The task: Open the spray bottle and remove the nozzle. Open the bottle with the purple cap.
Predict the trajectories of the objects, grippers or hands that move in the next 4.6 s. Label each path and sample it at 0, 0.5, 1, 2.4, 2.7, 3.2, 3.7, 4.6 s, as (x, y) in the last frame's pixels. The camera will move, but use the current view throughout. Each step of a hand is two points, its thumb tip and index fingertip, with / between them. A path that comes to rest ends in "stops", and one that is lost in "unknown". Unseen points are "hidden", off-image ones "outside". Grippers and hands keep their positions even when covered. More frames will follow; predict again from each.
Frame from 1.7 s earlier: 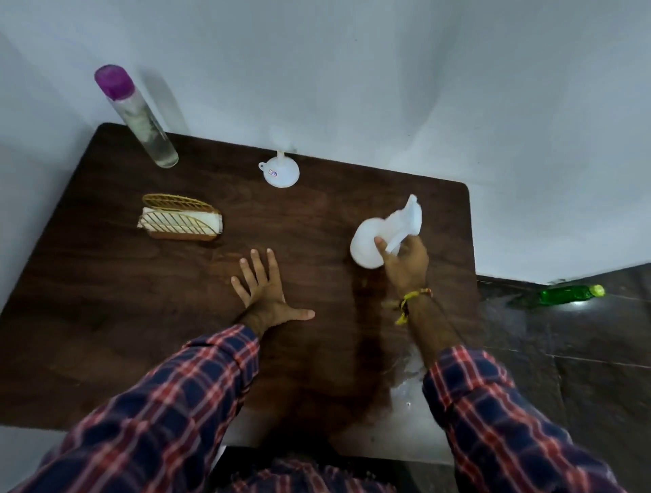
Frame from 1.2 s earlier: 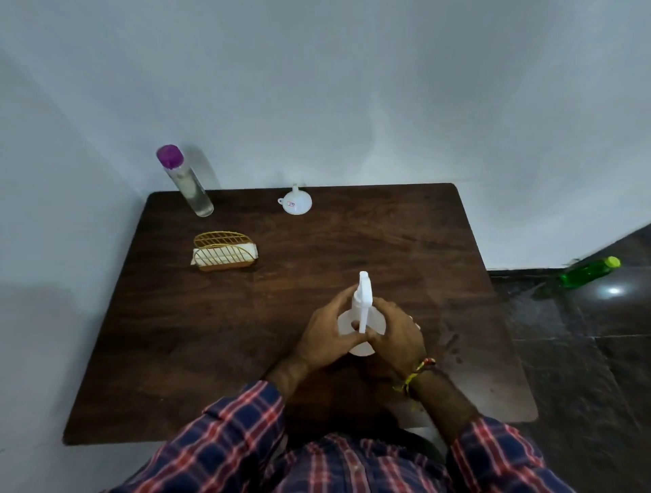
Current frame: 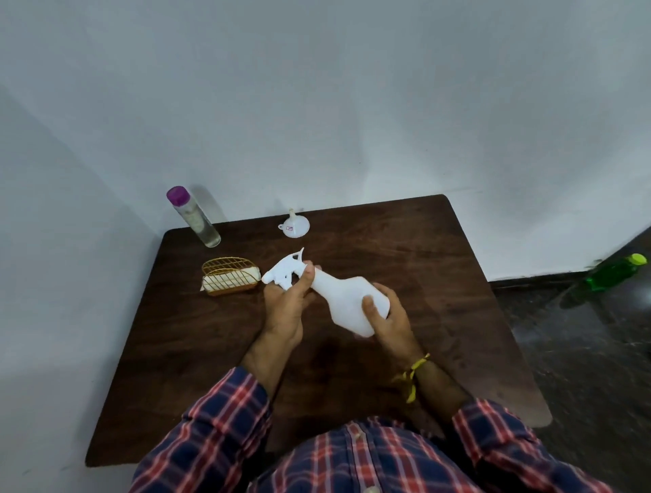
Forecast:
white spray bottle body: (355, 304) (347, 307) (358, 308) (376, 307) stops
white trigger nozzle with tube: (286, 269) (278, 269) (288, 267) (258, 308) (252, 321) (256, 325) stops
left hand: (313, 271)/(306, 263) (308, 267)/(301, 264) (316, 266)/(305, 262) (280, 314)/(266, 317) (266, 323)/(244, 332) (257, 332)/(229, 335) (232, 341)/(198, 329) (243, 357)/(188, 321)
right hand: (363, 291)/(364, 287) (361, 289)/(346, 296) (349, 338)/(367, 281) (360, 331)/(390, 295) (358, 334)/(390, 302) (344, 349)/(385, 348) (300, 317)/(300, 319) (263, 252)/(270, 260)

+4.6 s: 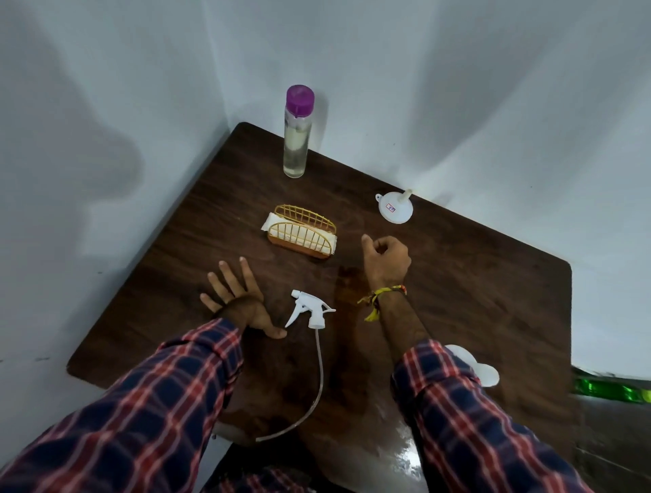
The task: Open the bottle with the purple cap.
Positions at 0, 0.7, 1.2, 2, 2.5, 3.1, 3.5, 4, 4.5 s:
tall clear bottle: (296, 144) (295, 142) (330, 142) (438, 406) (414, 408) (415, 403) (426, 411) stops
purple bottle cap: (300, 100) (299, 96) (354, 106) (478, 406) (447, 414) (455, 413) (459, 418) (451, 410) (455, 410)
left hand: (285, 339)/(236, 260) (284, 334)/(237, 261) (282, 334)/(234, 261) (460, 423)/(469, 364) (458, 448)/(470, 393) (469, 448)/(468, 391) (494, 458)/(464, 378) (463, 444)/(469, 396) (471, 449)/(473, 391)
right hand: (367, 234)/(370, 249) (278, 135)/(310, 120) (323, 123)/(353, 119) (447, 413)/(480, 389) (421, 424)/(443, 389) (422, 417)/(440, 387) stops

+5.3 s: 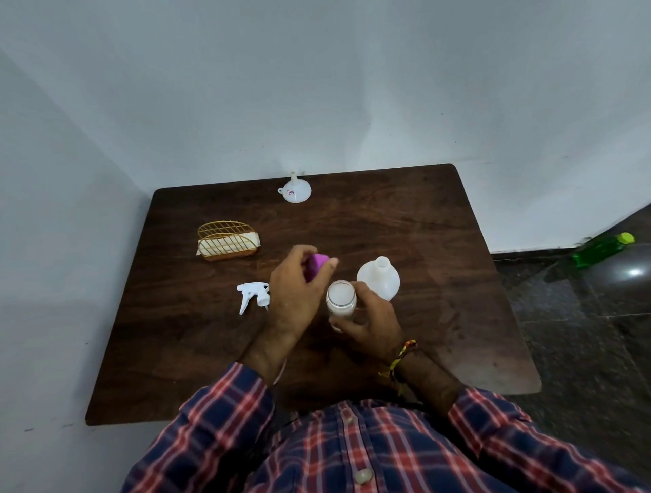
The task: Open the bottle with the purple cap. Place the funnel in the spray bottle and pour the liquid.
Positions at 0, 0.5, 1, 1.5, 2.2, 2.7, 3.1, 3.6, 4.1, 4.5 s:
purple bottle cap: (316, 265) (318, 298) (310, 297) stops
white plastic funnel: (296, 190) (296, 190) (296, 190) (283, 186) (301, 160) (402, 207) (402, 238) (392, 249) (386, 254) (386, 254)
left hand: (333, 259)/(318, 250) (319, 306)/(318, 286) (301, 269)/(293, 248) (298, 278)/(294, 253) (296, 271)/(292, 249) (336, 227)/(334, 211) (363, 262)/(375, 254) (364, 269)/(378, 256) (350, 248)/(361, 231) (330, 248)/(339, 234)
right hand: (330, 317)/(341, 287) (386, 304)/(384, 295) (335, 211)/(335, 210) (291, 200)/(285, 182) (299, 150)/(309, 148) (395, 212)/(392, 213) (395, 240)/(399, 246) (387, 253)/(396, 247) (399, 223)/(415, 208) (335, 333)/(354, 302)

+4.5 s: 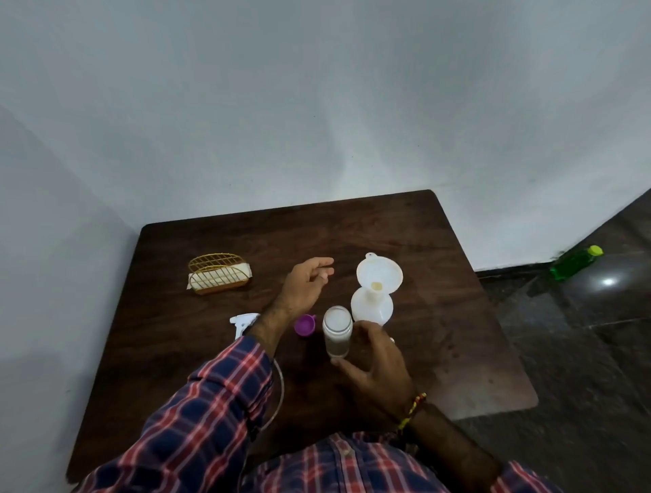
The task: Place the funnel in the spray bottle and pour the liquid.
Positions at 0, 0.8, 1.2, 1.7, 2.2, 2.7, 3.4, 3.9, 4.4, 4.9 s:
tall clear bottle: (338, 331) (430, 324) (433, 280) (436, 276) (443, 275) (443, 270) (445, 268) stops
left hand: (323, 274)/(331, 260) (409, 287)/(374, 243) (410, 292)/(384, 253) (408, 293)/(378, 252) stops
right hand: (334, 359)/(350, 327) (413, 334)/(435, 307) (426, 296)/(436, 262) (428, 292)/(427, 258) (433, 292)/(425, 256) (438, 288)/(424, 255) stops

